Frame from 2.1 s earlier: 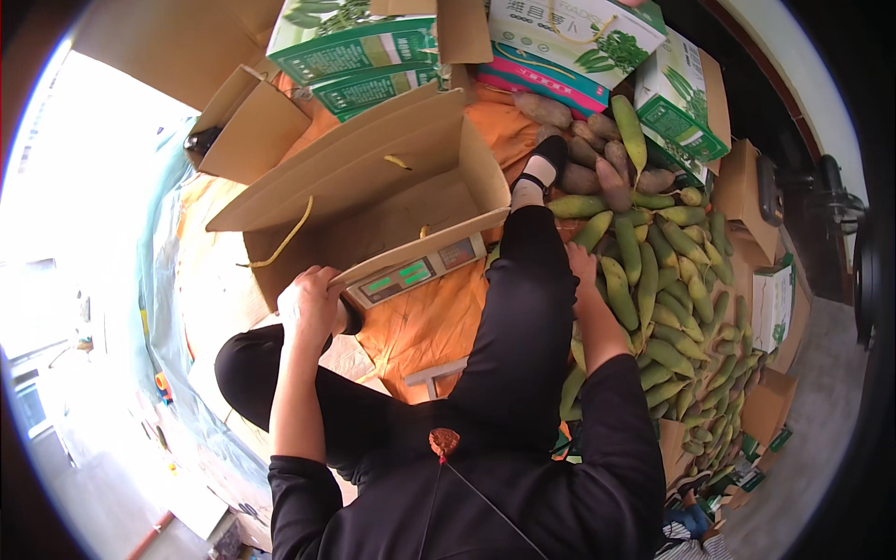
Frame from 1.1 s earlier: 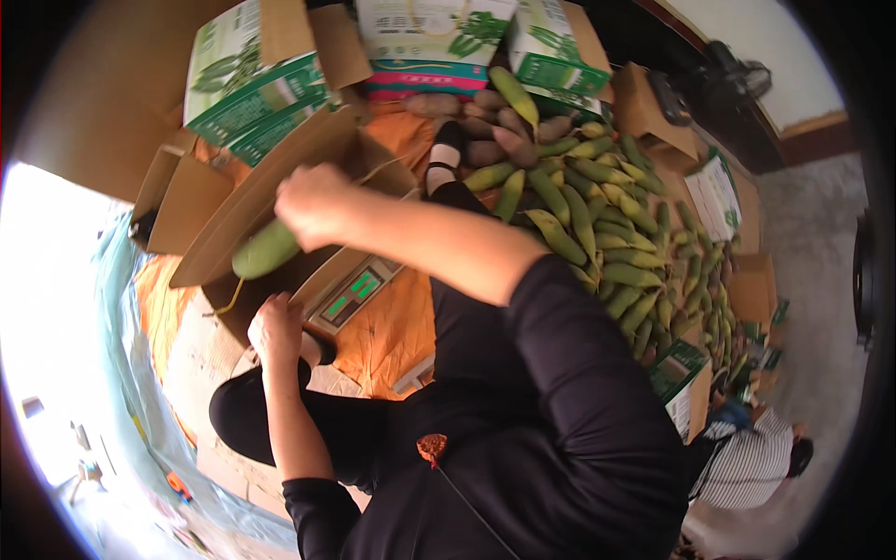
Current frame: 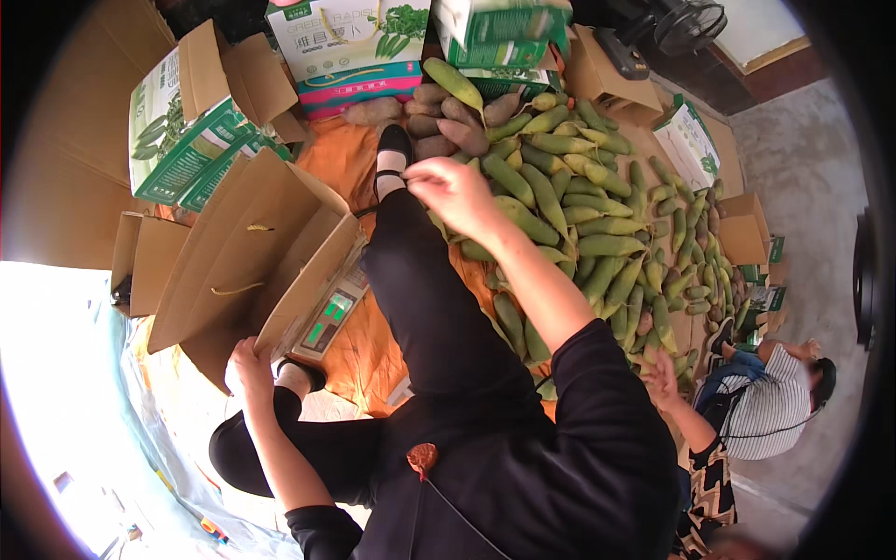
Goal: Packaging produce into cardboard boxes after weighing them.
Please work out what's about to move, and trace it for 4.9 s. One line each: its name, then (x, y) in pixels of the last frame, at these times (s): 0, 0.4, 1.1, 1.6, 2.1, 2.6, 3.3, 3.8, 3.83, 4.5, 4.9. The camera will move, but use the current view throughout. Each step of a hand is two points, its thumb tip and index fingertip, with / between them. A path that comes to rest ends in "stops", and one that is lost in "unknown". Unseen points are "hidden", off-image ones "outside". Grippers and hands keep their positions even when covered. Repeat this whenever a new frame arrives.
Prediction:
green radish: hidden (535, 293) (524, 296) (530, 257) (249, 205) hidden hidden hidden hidden (280, 309) (280, 309)
long green radish: hidden (534, 320) (534, 320) (534, 320) (534, 320) (534, 320) (534, 320) (532, 313) (533, 312) (465, 192) (266, 247)
right hand: (413, 189)/(410, 174) (543, 242)/(548, 232) (540, 314)/(542, 287) (526, 268)/(529, 245) (274, 236)/(237, 173) (249, 281)/(236, 260) (538, 333)/(546, 322) (528, 348)/(542, 334) (528, 345)/(540, 333) (500, 250)/(490, 211) (327, 232)/(286, 204)

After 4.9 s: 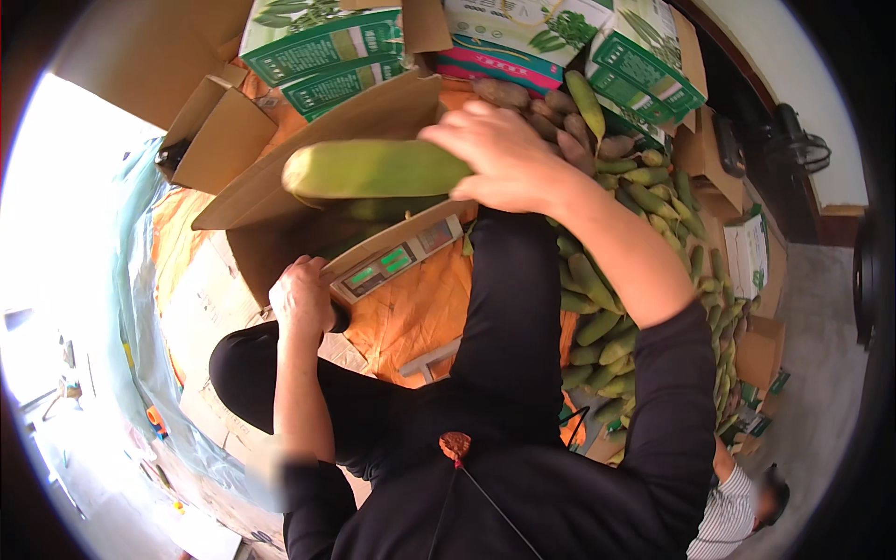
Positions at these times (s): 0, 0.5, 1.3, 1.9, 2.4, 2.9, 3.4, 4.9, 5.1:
brown cardboard box with yellow handles: (343, 196) (346, 183) (342, 180) (348, 181) (339, 188) (346, 172) (339, 174) (349, 191) (345, 190)
thick green radish: (584, 297) (584, 297) (574, 265) (587, 248) (487, 115) hidden hidden (326, 228) (326, 228)
pale green radish with long root: hidden hidden hidden hidden hidden hidden hidden (581, 287) (614, 212)
left hand: (326, 276)/(324, 271) (322, 268)/(315, 258) (317, 271)/(310, 265) (328, 273)/(325, 267) (325, 274)/(323, 266) (324, 267)/(317, 262) (315, 266)/(309, 259) (331, 279)/(333, 272) (334, 277)/(332, 272)
right hand: (463, 186)/(434, 138) (500, 159)/(502, 122) (571, 279)/(586, 257) (580, 273)/(597, 249) (470, 160)/(490, 69) (274, 248)/(269, 199) (586, 256)/(591, 244) (579, 300)/(586, 279) (620, 220)/(643, 187)

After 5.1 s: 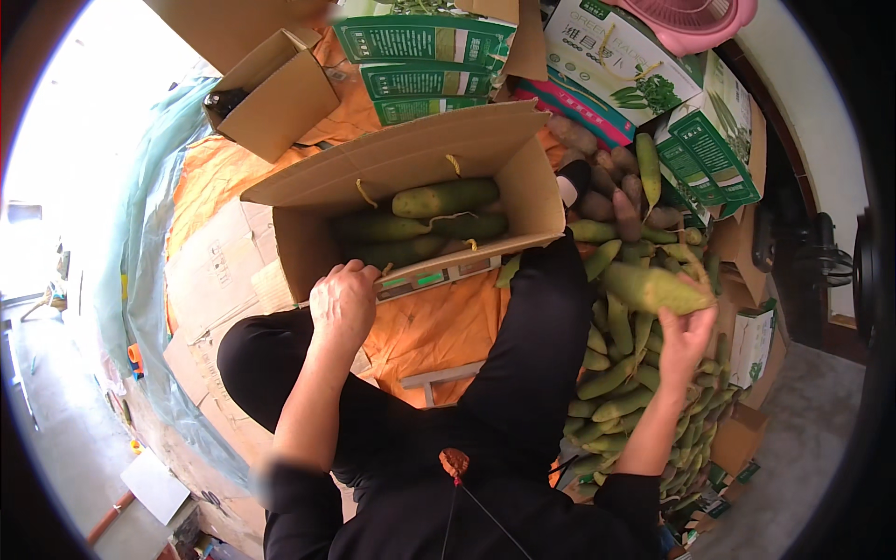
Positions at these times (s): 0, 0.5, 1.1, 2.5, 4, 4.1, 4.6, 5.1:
brown cardboard box with yellow handles: (409, 199) (409, 197) (394, 182) (404, 191) (413, 203) (406, 204) (400, 189) (368, 176)
pale green radish with long root: (655, 290) (434, 201) (432, 227) stops
curved green radish: hidden hidden hidden (625, 281) (394, 208) stops
left hand: (374, 285)/(373, 279) (371, 285)/(373, 280) (357, 273)/(353, 262) (367, 279)/(367, 275) (381, 283)/(372, 246) (372, 285)/(361, 251) (368, 284)/(363, 252) (345, 267)/(334, 243)
right hand: (665, 306)/(694, 281) (453, 215)/(477, 170) (606, 309)/(609, 302) (621, 311)/(650, 274) (555, 386)/(558, 382) (547, 384)/(547, 380) (535, 383)/(538, 381) (544, 417)/(545, 417)

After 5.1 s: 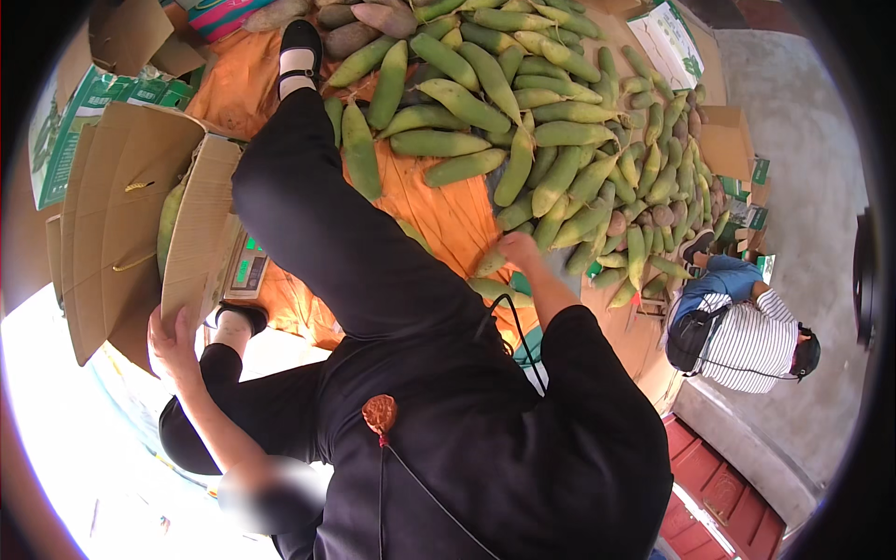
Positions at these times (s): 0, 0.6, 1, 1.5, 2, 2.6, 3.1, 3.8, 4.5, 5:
brown cardboard box with yellow handles: (151, 231) (149, 234) (143, 233) (160, 221) (161, 221) (151, 233) (160, 237) (160, 237) (153, 225) (113, 349)
large green radish with pale tip: (500, 291) (500, 291) (492, 291) (496, 257) (443, 8) (201, 200) stops
left hand: (179, 311)/(162, 304) (174, 308)/(160, 302) (176, 308)/(162, 306) (188, 305)/(178, 305) (194, 298)/(183, 301) (197, 295)/(186, 303) (151, 330)/(131, 325) (154, 329)/(152, 353) (162, 321)/(164, 331) (149, 413)/(157, 415)
right hand: (499, 248)/(502, 246) (527, 258)/(528, 261) (490, 304)/(496, 278) (492, 276)/(499, 252) outside (182, 131)/(187, 107) (219, 68)/(227, 55) (212, 77)/(231, 62) (198, 102)/(221, 79) (75, 261)/(84, 228)

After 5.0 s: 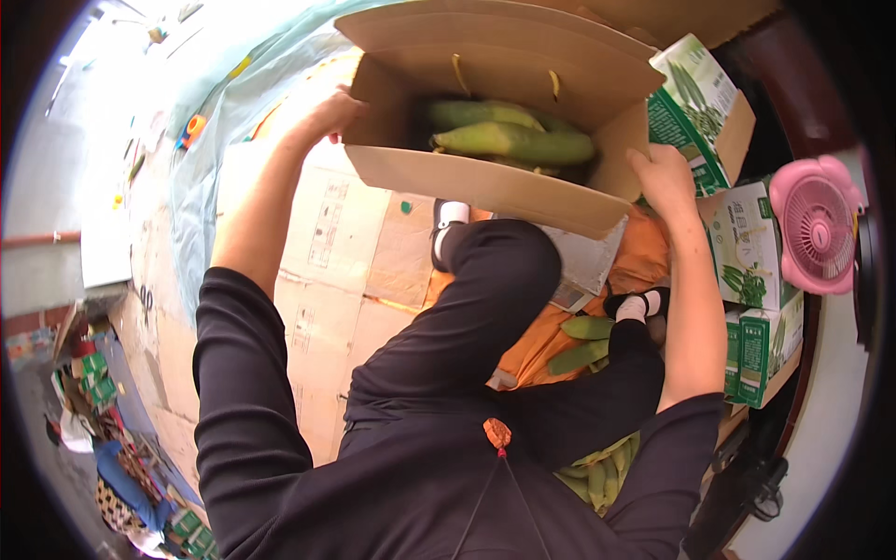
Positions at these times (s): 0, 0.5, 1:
brown cardboard box with yellow handles: (497, 119) (289, 272) (289, 342)
left hand: (369, 109)/(356, 116) (218, 296)/(210, 303) (231, 363)/(224, 369)
right hand: (630, 150)/(639, 162) (379, 252)/(391, 249) (386, 247)/(392, 243)

